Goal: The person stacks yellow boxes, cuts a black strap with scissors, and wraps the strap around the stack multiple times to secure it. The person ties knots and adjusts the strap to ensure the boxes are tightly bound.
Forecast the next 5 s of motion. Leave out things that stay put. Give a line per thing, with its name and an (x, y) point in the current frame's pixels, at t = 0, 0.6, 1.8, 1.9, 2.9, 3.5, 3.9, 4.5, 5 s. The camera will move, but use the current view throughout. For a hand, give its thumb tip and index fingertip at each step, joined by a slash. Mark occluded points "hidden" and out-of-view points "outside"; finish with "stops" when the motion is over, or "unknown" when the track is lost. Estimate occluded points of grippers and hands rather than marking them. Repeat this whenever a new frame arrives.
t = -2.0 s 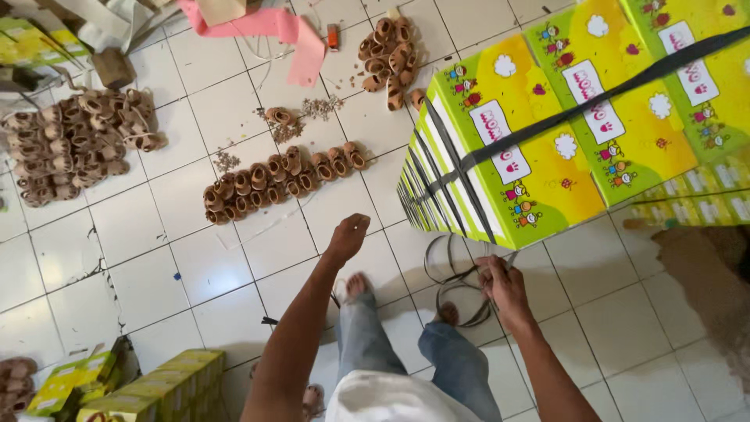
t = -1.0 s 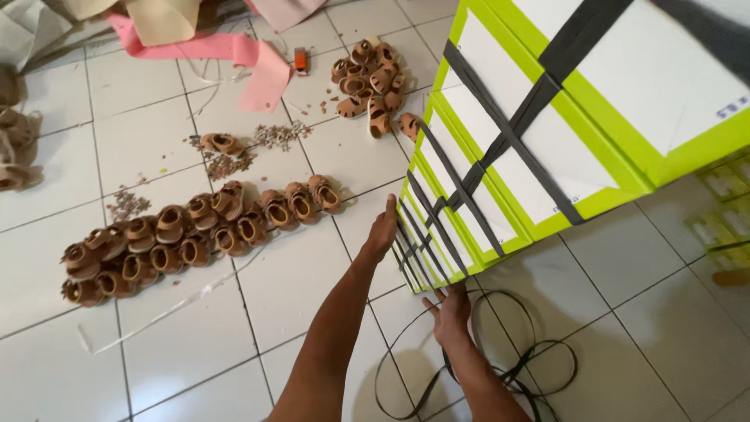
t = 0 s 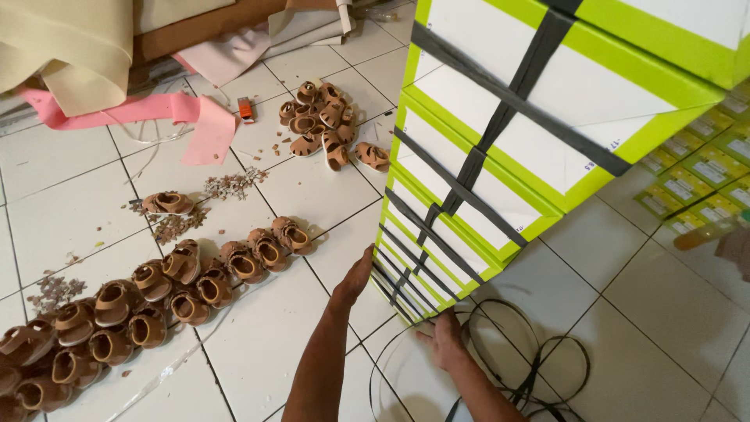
tall stack of yellow-green shoe boxes: (486, 152) (467, 190) (532, 189) (525, 160) outside stops
long black strap: (516, 363) (511, 381) (495, 379) (500, 355) outside outside outside outside outside
left hand: (371, 243)/(383, 241) (369, 259)/(379, 257) (411, 299)/(410, 291) (409, 297)/(408, 292) unknown
right hand: (443, 297)/(434, 297) (447, 295)/(435, 295) (487, 289)/(476, 294) (486, 282)/(477, 283) unknown

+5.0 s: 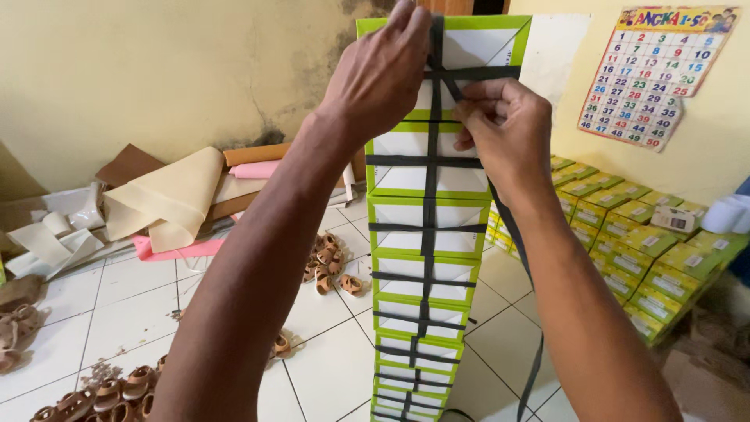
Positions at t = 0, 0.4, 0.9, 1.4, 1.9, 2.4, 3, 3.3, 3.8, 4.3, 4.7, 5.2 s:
long black strap: (518, 246) (485, 247) (420, 266) (426, 259) (409, 264) (421, 266) (422, 260) (432, 259) (437, 273) (512, 226) (498, 210) (546, 255)
left hand: (409, 52)/(420, 23) (447, 122)/(426, 103) (434, 127)/(451, 110) (476, 93)/(462, 115) (446, 105)/(446, 115) (460, 102)/(451, 118) (458, 96)/(464, 98) (450, 97)/(460, 99) (467, 140)/(472, 153) (504, 256)/(492, 253) (551, 259)/(526, 293) (420, 103)/(380, 67)
right hand: (465, 111)/(469, 97) (435, 79)/(429, 87) (478, 81)/(479, 97) (464, 127)/(469, 124) (451, 129)/(446, 124) (454, 130)/(455, 124) (473, 102)/(491, 96) (464, 97)/(481, 79) (498, 30)/(511, 43) (476, 96)/(462, 111) (485, 63)/(475, 77) (512, 134)/(520, 130)

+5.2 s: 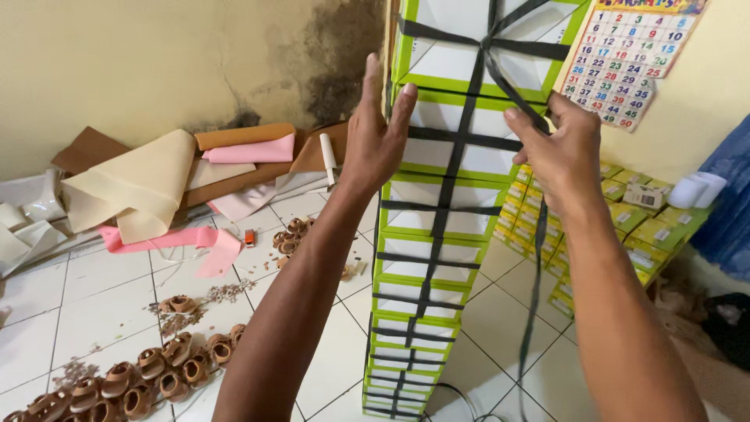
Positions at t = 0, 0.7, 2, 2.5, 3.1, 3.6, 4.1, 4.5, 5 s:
long black strap: (539, 234) (470, 209) (528, 212) (535, 182) (453, 256) (441, 292) (432, 281) (388, 299) (374, 277)
left hand: (414, 83)/(371, 44) (413, 181)/(427, 134) (443, 165)/(436, 153) (433, 143)/(423, 146) (408, 282)/(405, 239) outside outside (342, 370)/(353, 379) (345, 309)/(367, 306)
right hand: (508, 115)/(515, 110) (470, 213)/(469, 207) (462, 167)/(452, 167) (476, 153)/(456, 175) (473, 140)/(435, 165) (474, 220)/(419, 220) (473, 215)/(419, 222) (366, 378)/(336, 373) outside

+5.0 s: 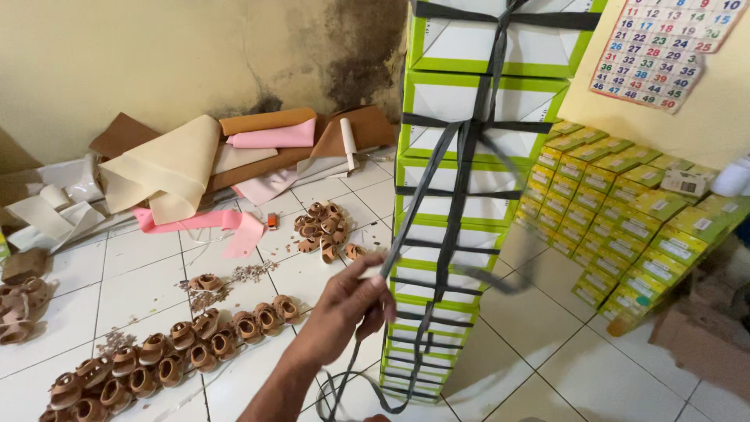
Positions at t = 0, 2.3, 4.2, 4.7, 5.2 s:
long black strap: (393, 258) (455, 270) (453, 372) (428, 358) (431, 346)
left hand: (364, 286)/(386, 285) (450, 61)/(467, 25) (436, 396)/(439, 395) (433, 379)/(439, 384) (474, 144)/(468, 145)
right hand: (349, 410)/(341, 406) (481, 255)/(469, 270) outside outside outside

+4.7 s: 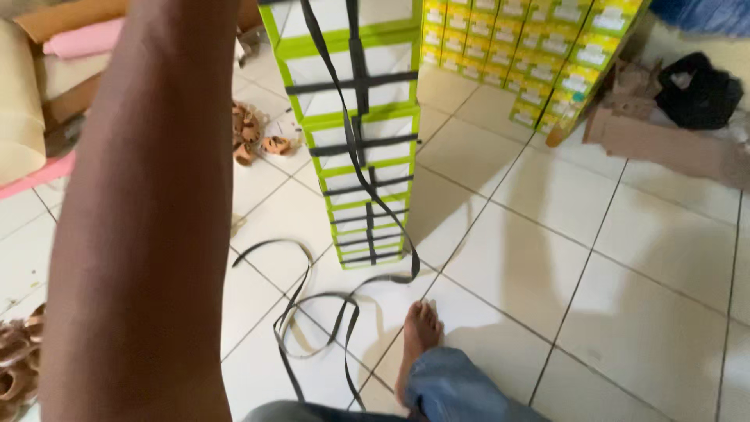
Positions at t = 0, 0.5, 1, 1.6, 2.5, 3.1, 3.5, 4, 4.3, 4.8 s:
long black strap: (393, 223) (388, 187) (372, 146) (405, 103) (422, 37) (610, 8) (422, 44) (394, 83) (380, 81) outside
left hand: (402, 241)/(410, 243) outside outside outside outside outside outside outside outside outside
right hand: (476, 398)/(476, 391) (534, 311)/(534, 304) outside outside (421, 23)/(414, 29) (657, 11)/(620, 19) outside outside outside outside

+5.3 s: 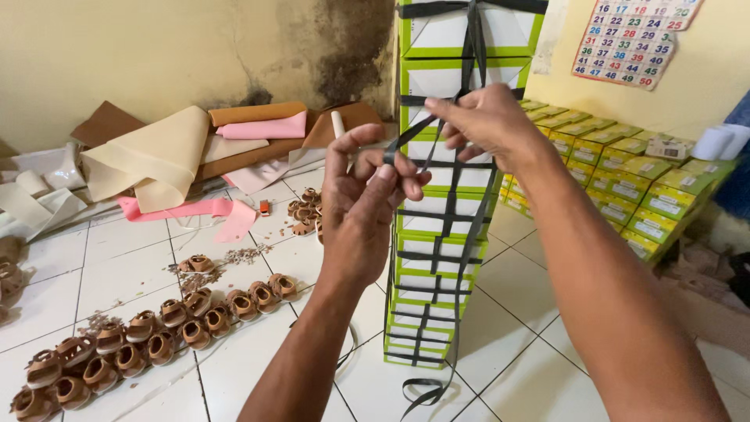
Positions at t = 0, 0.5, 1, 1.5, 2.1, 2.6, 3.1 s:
long black strap: (428, 147) (412, 190) (438, 272) (435, 287) (392, 264) (400, 253) (423, 226)
left hand: (391, 170)/(378, 133) (351, 184)/(341, 163) (388, 398)/(416, 398) (398, 331)/(420, 330) (375, 292)/(385, 296) (385, 229)/(402, 220) (367, 403)/(369, 408)
right hand: (434, 108)/(451, 131) (439, 131)/(436, 141) (464, 184)/(422, 189) (414, 268)/(376, 260) (379, 361)/(353, 345) (369, 409)/(367, 406) (462, 158)/(468, 155)

